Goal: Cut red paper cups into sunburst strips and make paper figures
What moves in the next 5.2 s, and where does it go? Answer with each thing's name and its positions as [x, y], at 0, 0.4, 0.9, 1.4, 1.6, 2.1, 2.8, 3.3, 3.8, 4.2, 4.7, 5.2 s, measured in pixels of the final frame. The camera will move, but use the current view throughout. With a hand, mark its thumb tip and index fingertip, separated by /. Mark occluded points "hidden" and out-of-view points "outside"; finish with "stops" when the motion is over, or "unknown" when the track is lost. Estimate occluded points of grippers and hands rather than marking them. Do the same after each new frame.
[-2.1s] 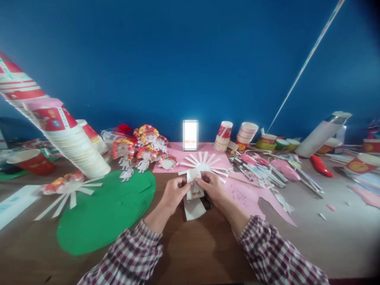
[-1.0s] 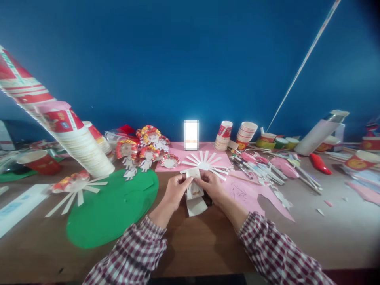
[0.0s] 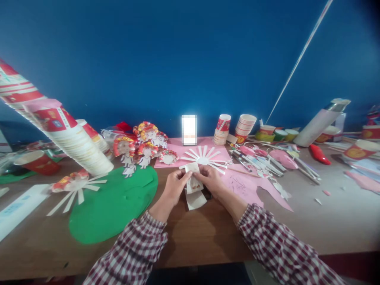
left hand: [193, 172]/[193, 174] [194, 173]/[194, 174] [194, 174]/[194, 175] [195, 174]/[194, 176] [195, 173]/[194, 175] [194, 174]/[194, 172] [195, 173]/[194, 174] [194, 173]/[193, 175] [192, 171]/[192, 172] [190, 170]/[190, 172] [190, 169]/[190, 171] [180, 163]/[192, 169]

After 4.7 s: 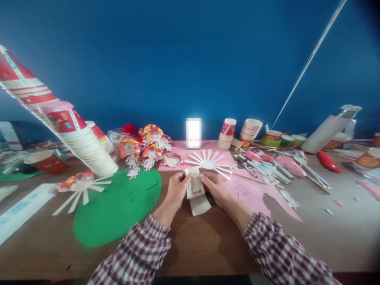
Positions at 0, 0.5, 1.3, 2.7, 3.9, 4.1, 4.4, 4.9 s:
white rectangular paper card: [194, 182] [198, 182] [196, 182] [176, 180] [184, 188] [184, 190] stops
paper figure cutout: [196, 186] [199, 185] [197, 186] [177, 182] [184, 191] [184, 192] [186, 194] [187, 195]
curved white paper cup piece: [200, 206] [200, 206] [200, 206] [195, 200] [248, 186] stops
left hand: [195, 174]/[194, 175] [185, 167]/[197, 173] [198, 176]/[197, 177] [174, 174]/[174, 176] [183, 180]/[183, 181] [185, 182]/[185, 183] [187, 183]/[187, 183] [187, 183]/[188, 181]
right hand: [198, 175]/[196, 180] [197, 178]/[197, 178] [195, 179]/[196, 179] [199, 215]/[194, 205] [203, 195]/[202, 187] [188, 186]/[190, 183] [186, 184]/[186, 185] [186, 185]/[187, 186]

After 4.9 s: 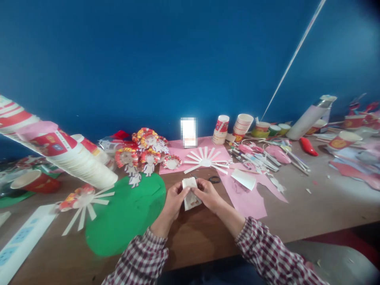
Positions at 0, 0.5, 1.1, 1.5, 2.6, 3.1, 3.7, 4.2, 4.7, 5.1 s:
white rectangular paper card: [191, 193] [191, 195] [187, 200] [186, 199] [187, 204] stops
paper figure cutout: [192, 196] [192, 199] [188, 203] [187, 200] [188, 205] stops
left hand: [191, 186]/[191, 183] [190, 186]/[185, 180] [186, 192]/[183, 185] [185, 191]/[184, 185] [174, 190]/[178, 183] [174, 204]/[185, 202] [184, 204]/[189, 199] stops
right hand: [190, 188]/[191, 188] [191, 191]/[190, 189] [198, 212]/[192, 210] [189, 215]/[184, 207] [190, 218]/[185, 211] [190, 217]/[185, 212] [191, 218]/[185, 210] [197, 212]/[189, 206] [197, 203]/[193, 202] [192, 207]/[191, 202]

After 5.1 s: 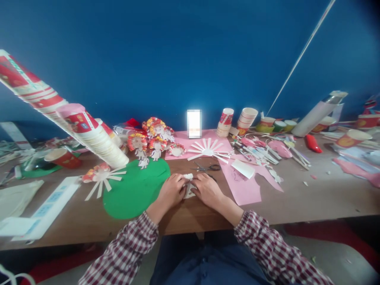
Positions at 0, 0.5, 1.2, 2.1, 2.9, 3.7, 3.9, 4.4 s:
left hand: [185, 186]/[189, 182] [185, 184]/[188, 182] [182, 177]/[185, 176] [180, 175]/[186, 173] [180, 201]/[187, 198] stops
right hand: [192, 188]/[192, 184] [192, 189]/[192, 184] [193, 189]/[191, 179] [200, 181]/[196, 179] [198, 191]/[190, 190] [192, 188]/[190, 187] [191, 188]/[188, 184] [199, 191]/[196, 182]

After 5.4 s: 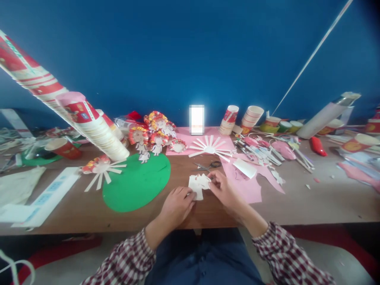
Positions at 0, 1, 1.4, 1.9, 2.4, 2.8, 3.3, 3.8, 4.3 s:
white rectangular paper card: [195, 188] [197, 189] [198, 191] [194, 173] [198, 172] stops
paper figure cutout: [203, 181] [200, 189] [198, 191] [196, 176] [199, 175] [199, 175] [199, 174] stops
left hand: [191, 201]/[195, 197] [194, 198]/[198, 197] [197, 189]/[201, 181] [199, 171]/[196, 170] [200, 170]/[198, 171] [199, 170]/[197, 172] stops
right hand: [210, 183]/[208, 179] [208, 196]/[205, 197] [208, 189]/[204, 189] [205, 169]/[200, 172] [200, 171]/[201, 171] stops

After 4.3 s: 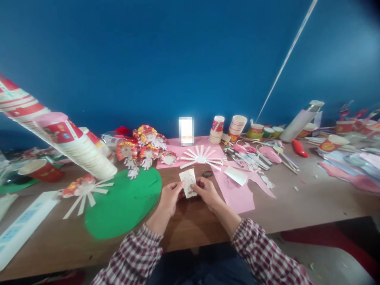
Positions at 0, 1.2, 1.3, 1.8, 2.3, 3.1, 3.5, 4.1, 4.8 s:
white rectangular paper card: [188, 183] [189, 183] [188, 182] [189, 183] [183, 200] [186, 196] [189, 200] [189, 203] [191, 193]
paper figure cutout: [189, 184] [190, 186] [190, 185] [190, 186] [199, 183] [190, 197] [192, 198] [193, 203] [193, 194]
left hand: [188, 181]/[187, 183] [189, 185]/[188, 185] [192, 189]/[190, 185] [191, 193]/[185, 189] [180, 190]/[180, 187] [187, 191]/[184, 187] [188, 193]/[187, 188] [191, 194]/[190, 186] [193, 193]/[187, 183]
right hand: [190, 185]/[192, 185] [190, 185]/[191, 185] [191, 185]/[191, 185] [192, 185]/[192, 185] [204, 186]/[203, 182] [195, 198]/[193, 191] [193, 189]/[191, 195] [189, 196]/[190, 198] [192, 188]/[193, 191]

